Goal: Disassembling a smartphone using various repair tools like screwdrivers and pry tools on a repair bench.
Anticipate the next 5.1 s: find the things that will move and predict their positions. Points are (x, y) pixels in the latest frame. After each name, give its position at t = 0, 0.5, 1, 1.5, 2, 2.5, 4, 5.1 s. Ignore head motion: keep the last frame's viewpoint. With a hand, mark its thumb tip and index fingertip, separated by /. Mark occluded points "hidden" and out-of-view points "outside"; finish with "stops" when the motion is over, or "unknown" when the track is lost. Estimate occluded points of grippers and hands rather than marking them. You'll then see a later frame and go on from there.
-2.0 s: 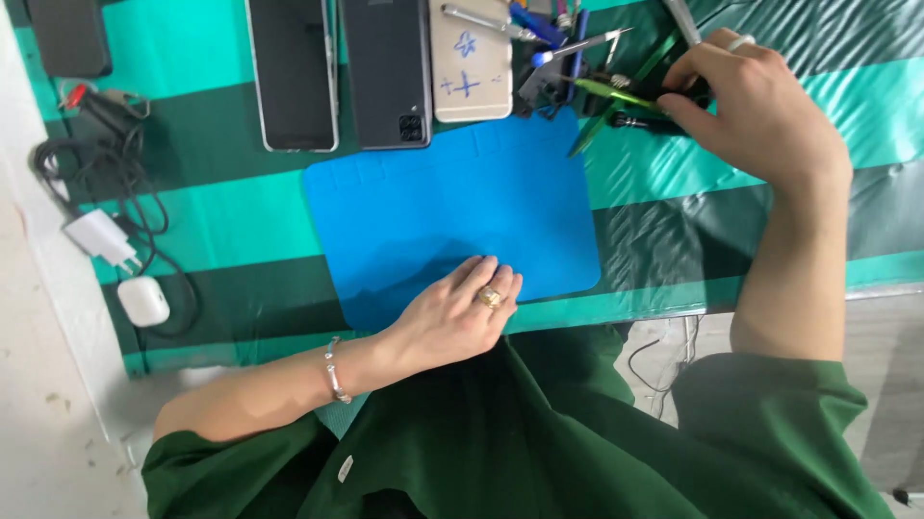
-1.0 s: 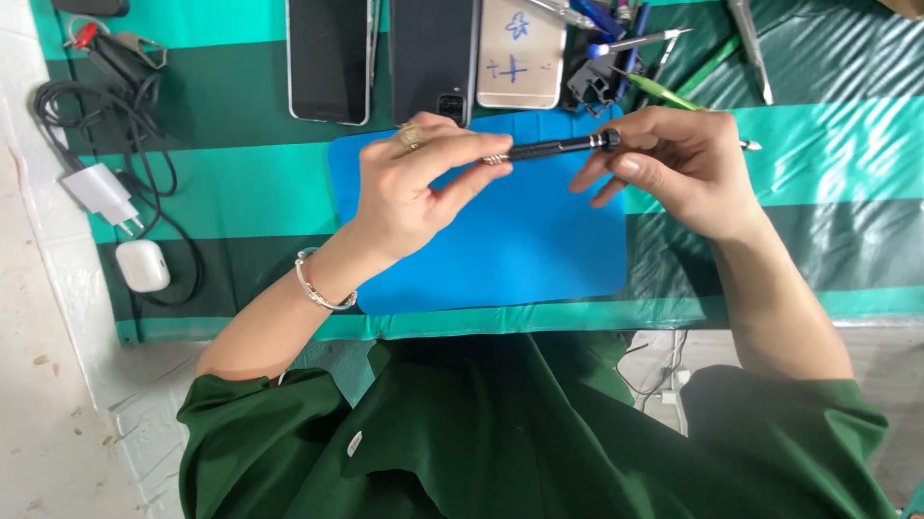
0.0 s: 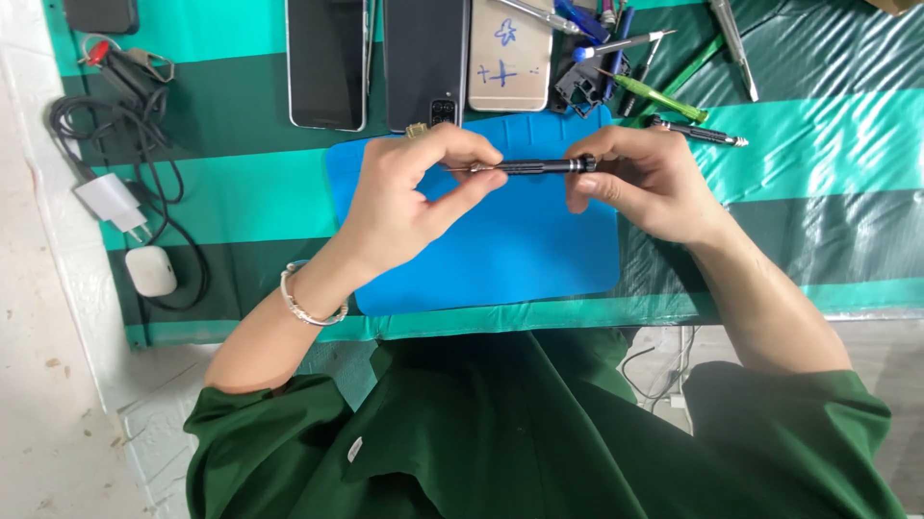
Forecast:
black precision screwdriver with fitted bit: (525, 167) (501, 191) (488, 187) (482, 179) (490, 172) (506, 172) (485, 167) (485, 167)
black precision screwdriver with silver chuck: (699, 133) (699, 133) (699, 133) (699, 133) (697, 129) (615, 207) (570, 201) (550, 211)
black screwdriver end cap: (588, 163) (551, 186) (561, 165) (560, 162) (566, 153) stops
black screwdriver end cap: (653, 123) (653, 123) (653, 123) (653, 123) (654, 122) (562, 199) (457, 190) (519, 203)
left hand: (502, 181)/(498, 161) (498, 199)/(483, 194) (480, 188)/(473, 195) (489, 183)/(492, 170) (493, 180)/(493, 160) (525, 230)/(517, 168) (443, 189)/(457, 209) (466, 234)/(491, 200)
right hand: (579, 187)/(568, 179) (539, 191)/(540, 193) (552, 167)/(537, 171) (555, 166)/(555, 144) (681, 151)/(681, 114) (589, 221)/(575, 196) (565, 212)/(557, 198) (543, 220)/(541, 195)

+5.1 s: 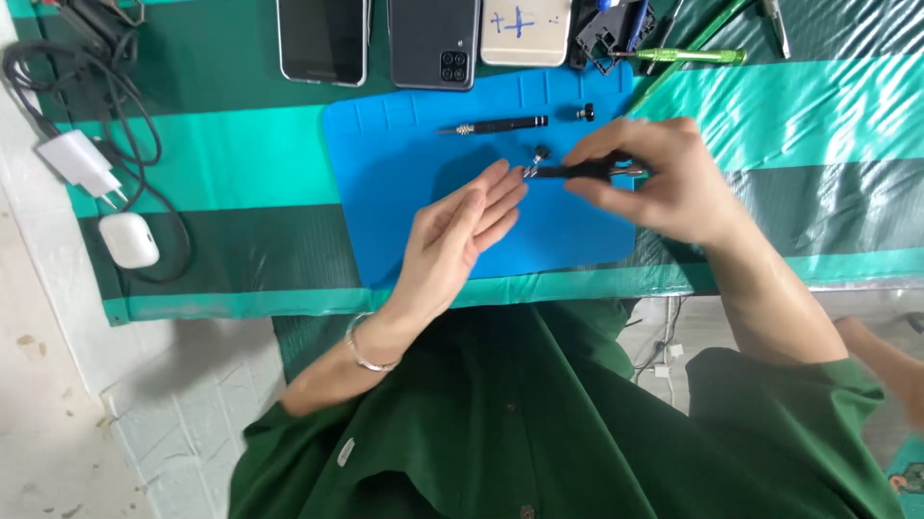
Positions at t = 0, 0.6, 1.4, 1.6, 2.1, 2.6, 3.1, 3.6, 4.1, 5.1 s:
black precision screwdriver with silver chuck: (582, 170) (553, 200) (580, 187) (585, 197) (588, 207) (638, 158) (616, 164) (591, 181) (588, 181) (742, 110)
black screwdriver end cap: (541, 153) (541, 153) (541, 153) (541, 153) (541, 153) (541, 153) (535, 174) (531, 170) (536, 165) (715, 86)
left hand: (483, 198)/(509, 161) (506, 194)/(534, 169) (500, 214)/(529, 174) (518, 231)/(543, 182) (570, 262)/(569, 228) (512, 200)/(509, 159) (544, 182)/(536, 177) (522, 177)/(536, 144) (531, 177)/(536, 142) (468, 192)/(481, 170)
right hand: (565, 182)/(567, 155) (546, 210)/(536, 199) (583, 202)/(585, 175) (592, 207)/(596, 183) (588, 213)/(586, 195) (636, 171)/(637, 151) (609, 172)/(606, 156) (585, 190)/(584, 167) (577, 192)/(575, 174) (734, 117)/(747, 97)

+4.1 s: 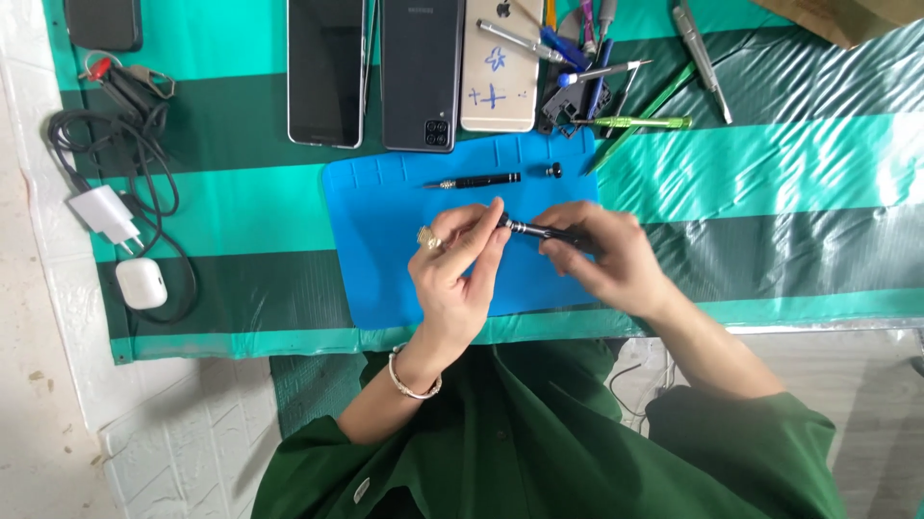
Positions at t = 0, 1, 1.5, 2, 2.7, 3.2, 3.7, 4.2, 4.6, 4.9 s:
black precision screwdriver with fitted bit: (476, 180) (476, 180) (476, 180) (476, 180) (476, 180) (476, 185) (483, 182) (496, 192) (496, 197) (496, 203)
black precision screwdriver with silver chuck: (552, 234) (690, 171) (713, 160) stops
black screwdriver end cap: (554, 170) (554, 170) (554, 170) (554, 170) (554, 170) (548, 174) (540, 178) (543, 190) (547, 195) (544, 202)
black screwdriver end cap: (504, 221) (665, 151) (688, 130) stops
left hand: (500, 230)/(501, 202) (441, 245)/(452, 226) (428, 291)/(433, 307) (430, 298)/(441, 269) (402, 429)/(420, 392) (458, 227)/(469, 188) (475, 188)/(475, 180) (479, 193)/(484, 179) (479, 203)/(487, 185) (482, 207)/(487, 189)
right hand: (542, 243)/(540, 228) (681, 177)/(691, 161) (693, 195)/(710, 165) outside (592, 416)/(580, 389) (546, 213)/(550, 179) (543, 188)/(536, 174) (544, 197)/(525, 179) (550, 199)/(528, 178) (549, 208)/(526, 187)

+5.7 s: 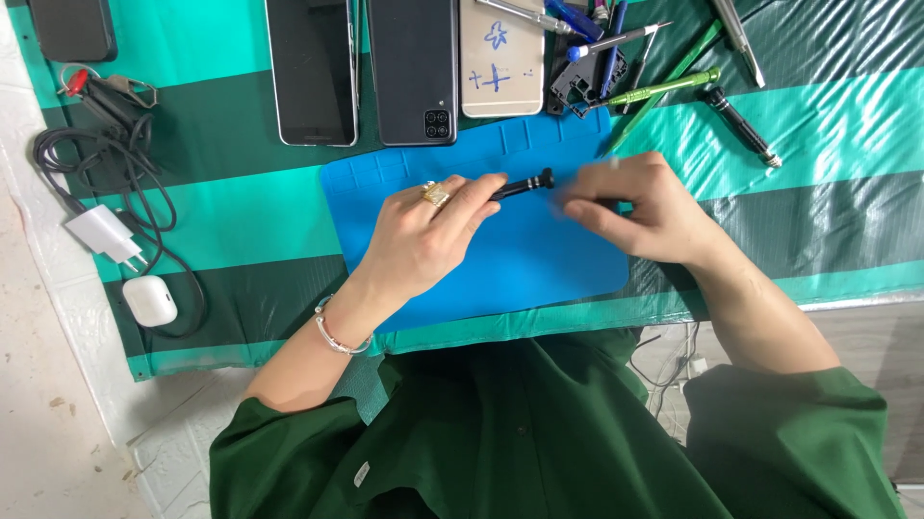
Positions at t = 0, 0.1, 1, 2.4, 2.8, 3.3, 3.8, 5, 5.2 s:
black precision screwdriver with fitted bit: (502, 190) (501, 190) (543, 195) (553, 209) (552, 196) (556, 176) stops
black screwdriver end cap: (546, 179) (543, 177) hidden hidden hidden (610, 177) stops
left hand: (496, 209)/(505, 184) (493, 207)/(501, 182) (496, 209)/(499, 192) (489, 205)/(496, 207) (480, 198)/(470, 202) (481, 238)/(490, 212) (598, 386)/(598, 317) (538, 334)/(531, 275) (513, 325)/(517, 288)
right hand: (562, 204)/(556, 213) (566, 200)/(569, 223) (579, 196)/(565, 184) (562, 215)/(560, 197) (562, 205)/(562, 189) (565, 253)/(552, 220) (735, 466)/(746, 309) outside outside

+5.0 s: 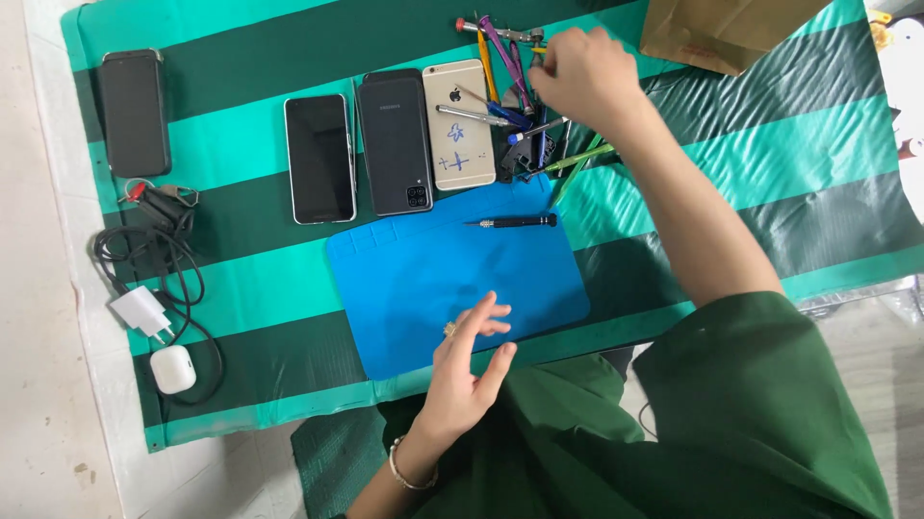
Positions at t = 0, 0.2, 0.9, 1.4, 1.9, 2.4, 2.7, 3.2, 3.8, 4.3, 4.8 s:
grey metal screwdriver: hidden hidden (517, 275) (494, 299) (497, 271) (509, 275) (509, 272) (515, 251) (529, 232) (523, 240) (525, 256)
thin yellow screwdriver: (543, 50) (541, 51) (567, 108) stops
left hand: (510, 344)/(496, 295) (488, 340)/(487, 307) (481, 308)/(473, 244) (454, 294)/(445, 307) (441, 267)/(465, 288) (474, 292)/(452, 276) (450, 276)/(459, 312) (472, 275)/(486, 269) (495, 292)/(442, 242) (502, 291)/(482, 260) (500, 285)/(491, 264)
right hand: (541, 66)/(564, 83) (544, 74)/(574, 84) (515, 283)/(541, 297) (489, 308)/(512, 315) (504, 279)/(502, 260) (515, 287)/(516, 258) (515, 281)/(517, 254) (521, 263)/(519, 234) (536, 235)/(535, 216) (529, 245)/(527, 224) (524, 268)/(531, 239)

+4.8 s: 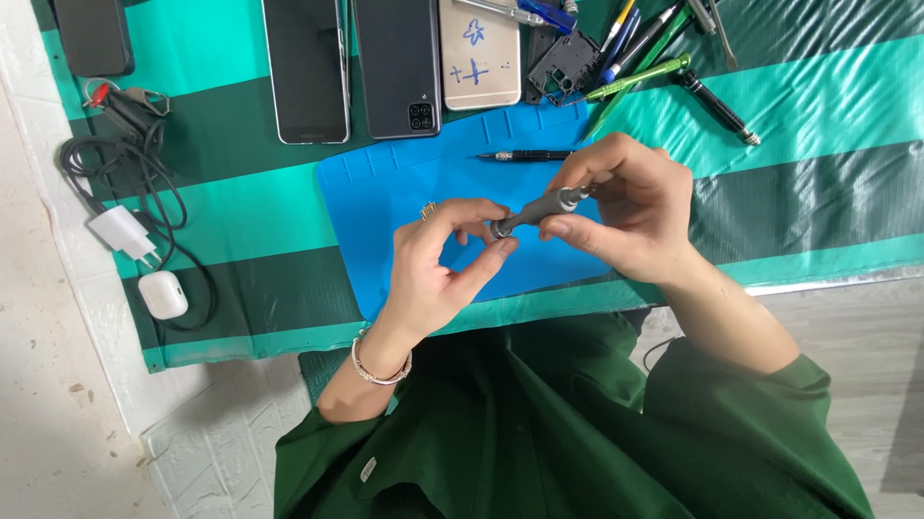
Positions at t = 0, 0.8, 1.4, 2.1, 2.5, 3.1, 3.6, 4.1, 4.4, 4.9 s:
grey metal screwdriver: (546, 208) (556, 209) (514, 214) (519, 210) (514, 212) (506, 217) (511, 220) (516, 214) (555, 151) (665, 28)
left hand: (512, 240)/(502, 214) (528, 261)/(533, 235) (457, 228)/(459, 206) (468, 248)/(435, 186) (467, 252)/(448, 191) (447, 227)/(457, 236) (455, 237)/(456, 248) (453, 248)/(448, 247) (432, 207)/(399, 150) (421, 151)/(429, 80)
right hand: (542, 224)/(555, 187) (540, 221)/(569, 193) (525, 190)/(534, 228) (520, 199)/(532, 225) (516, 203)/(532, 228) (508, 200)/(525, 232) (516, 199)/(533, 235) (516, 202)/(532, 235) (573, 150)/(574, 172) (664, 36)/(711, 1)

